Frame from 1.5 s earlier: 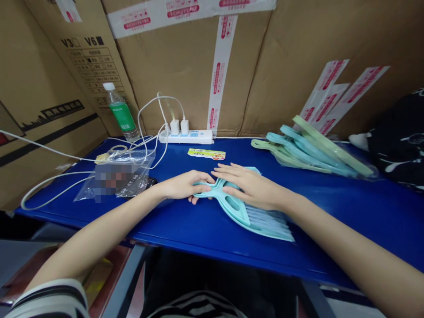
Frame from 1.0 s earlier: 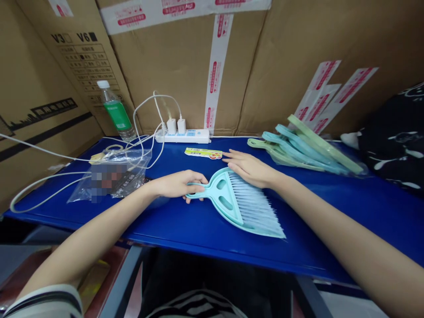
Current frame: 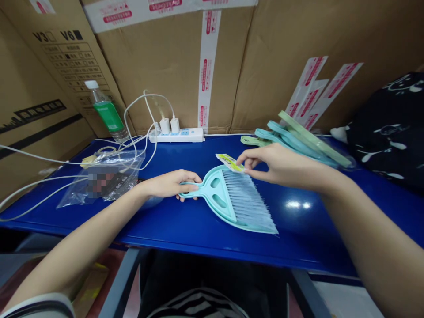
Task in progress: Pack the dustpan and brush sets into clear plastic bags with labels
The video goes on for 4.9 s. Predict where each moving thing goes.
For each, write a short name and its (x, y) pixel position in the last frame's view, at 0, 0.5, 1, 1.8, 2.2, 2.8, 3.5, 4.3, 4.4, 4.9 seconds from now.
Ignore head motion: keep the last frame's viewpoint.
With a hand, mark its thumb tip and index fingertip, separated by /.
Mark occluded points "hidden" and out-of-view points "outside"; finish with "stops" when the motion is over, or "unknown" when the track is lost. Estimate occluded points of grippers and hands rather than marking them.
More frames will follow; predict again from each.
light blue dustpan and brush set: (231, 196) (232, 195) (232, 196) (230, 197) (230, 198) (225, 198) (218, 198) (217, 197) (218, 196) (248, 177)
yellow printed label card: (231, 163) (247, 190) (246, 191) (246, 196) (244, 196) (241, 197) (235, 199) (231, 196) (232, 195) (264, 177)
clear plastic bag: (105, 178) (105, 178) (105, 178) (105, 178) (105, 178) (105, 178) (105, 178) (100, 179) (101, 183) (165, 171)
left hand: (203, 190)/(201, 193) (204, 190)/(201, 194) (204, 190)/(201, 194) (204, 191)/(201, 194) (202, 190)/(201, 193) (197, 189)/(196, 195) (185, 181)/(184, 185) (148, 169)/(145, 171) (146, 168)/(147, 171) (185, 193)/(194, 197)
right hand: (243, 170)/(235, 171) (243, 194)/(231, 188) (245, 210)/(232, 182) (245, 219)/(229, 184) (243, 206)/(230, 185) (247, 156)/(244, 151) (224, 166)/(222, 172) (222, 164)/(225, 172) (224, 163)/(228, 170) (248, 145)/(251, 153)

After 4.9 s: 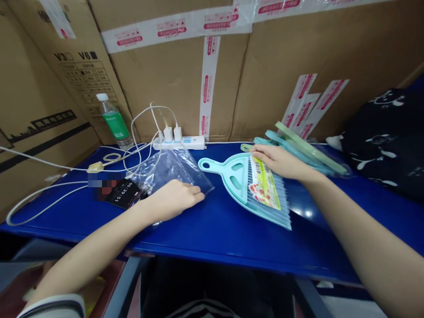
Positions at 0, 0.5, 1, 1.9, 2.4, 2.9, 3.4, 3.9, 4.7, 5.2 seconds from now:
light blue dustpan and brush set: (249, 184) (251, 192) (243, 191) (245, 191) (239, 195) (228, 191) (224, 194) (222, 194) (213, 195) (212, 190)
yellow printed label card: (264, 184) (266, 190) (259, 191) (263, 191) (257, 195) (244, 191) (238, 196) (233, 195) (224, 196) (225, 189)
clear plastic bag: (170, 178) (194, 189) (193, 188) (196, 184) (205, 184) (206, 192) (202, 190) (195, 191) (196, 193) (203, 191)
left hand: (189, 199)/(198, 202) (197, 214)/(204, 214) (196, 194)/(197, 198) (202, 198)/(205, 201) (208, 203)/(214, 205) (207, 213)/(213, 213) (215, 217)/(211, 207) (167, 167)/(170, 172) (181, 172)/(176, 183) (176, 173)/(173, 184)
right hand: (248, 153)/(251, 161) (248, 160)/(252, 168) (246, 163)/(245, 171) (249, 160)/(246, 169) (245, 164)/(242, 173) (245, 163)/(243, 169) (237, 166)/(239, 168) (235, 165)/(238, 169) (231, 166)/(227, 171) (231, 165)/(227, 164)

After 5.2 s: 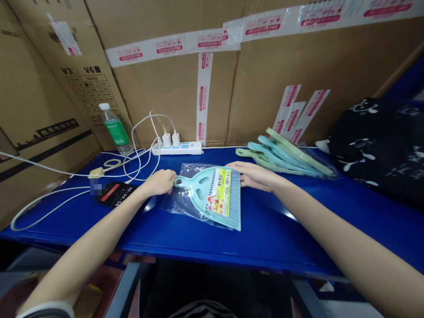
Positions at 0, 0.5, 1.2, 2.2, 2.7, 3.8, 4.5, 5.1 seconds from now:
light blue dustpan and brush set: (209, 193) (209, 188) (208, 187) (202, 187) (201, 193) (211, 190) stops
yellow printed label card: (221, 192) (222, 186) (225, 186) (213, 186) (213, 193) (219, 195) (218, 198) (217, 198)
clear plastic bag: (199, 193) (202, 189) (205, 189) (213, 191) (212, 198) (218, 201) stops
left hand: (175, 177)/(172, 188) (171, 180)/(171, 191) (168, 181)/(169, 191) (162, 178)/(165, 184) (167, 172)/(167, 175) (174, 173)/(180, 169) (196, 177)/(186, 166) (198, 179)/(197, 161)
right hand: (227, 168)/(223, 168) (227, 179)/(225, 158) (222, 185)/(217, 172) (231, 181)/(231, 170) (240, 193)/(235, 185) (251, 207)/(244, 202) (247, 215)/(245, 210) (249, 199)/(244, 204)

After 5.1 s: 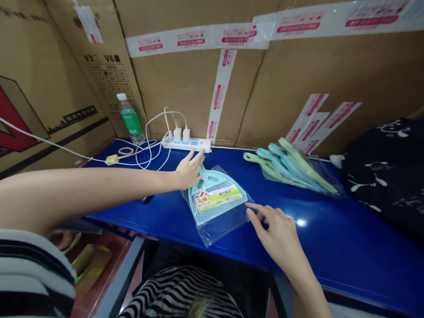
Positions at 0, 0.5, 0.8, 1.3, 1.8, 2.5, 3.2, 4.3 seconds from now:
yellow printed label card: (218, 197) (217, 198) (215, 198) (209, 197) (208, 198) (212, 199) (217, 202) (217, 201)
clear plastic bag: (217, 202) (216, 202) (215, 202) (210, 202) (209, 202) (213, 206) (216, 208) (217, 207)
left hand: (203, 177)/(204, 161) (198, 176)/(197, 166) (197, 175)/(198, 167) (200, 171)/(204, 165) (198, 174)/(204, 168) (196, 182)/(199, 180) (203, 196)/(204, 198) (205, 210)/(201, 212)
right hand: (246, 206)/(242, 208) (237, 192)/(235, 185) (234, 203)/(225, 175) (227, 203)/(219, 176) (226, 201)/(218, 178) (231, 209)/(224, 177) (235, 213)/(223, 187) (223, 215)/(217, 193)

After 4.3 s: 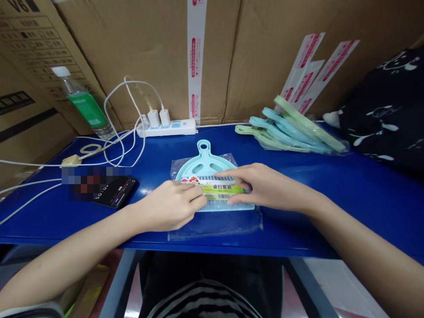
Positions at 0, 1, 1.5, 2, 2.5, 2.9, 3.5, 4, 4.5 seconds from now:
clear plastic bag: (214, 195) (214, 195) (217, 194) (215, 187) (212, 184) stops
left hand: (198, 203)/(194, 207) (181, 213)/(183, 221) (190, 243)/(187, 215) (184, 202)/(183, 212) (190, 189)/(182, 200) (188, 189)/(187, 193) (181, 190)/(187, 184) (181, 188)/(199, 191) (193, 193)/(208, 189)
right hand: (223, 204)/(211, 178) (228, 214)/(209, 180) (232, 211)/(213, 177) (233, 211)/(219, 196) (235, 204)/(244, 212) (238, 196)/(251, 199) (245, 191)/(239, 191) (248, 189)/(232, 190) (229, 194)/(211, 191)

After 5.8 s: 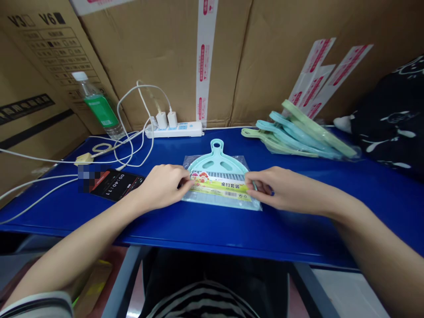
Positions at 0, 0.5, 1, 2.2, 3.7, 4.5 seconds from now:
left hand: (192, 181)/(182, 190) (180, 183)/(182, 181) (179, 185)/(181, 183) (181, 181)/(184, 177) (181, 183)/(181, 181) (181, 182)/(180, 181)
right hand: (246, 190)/(258, 197) (248, 187)/(244, 179) (249, 187)/(245, 181) (249, 188)/(244, 181) (244, 187)/(245, 186) (237, 177)/(246, 184)

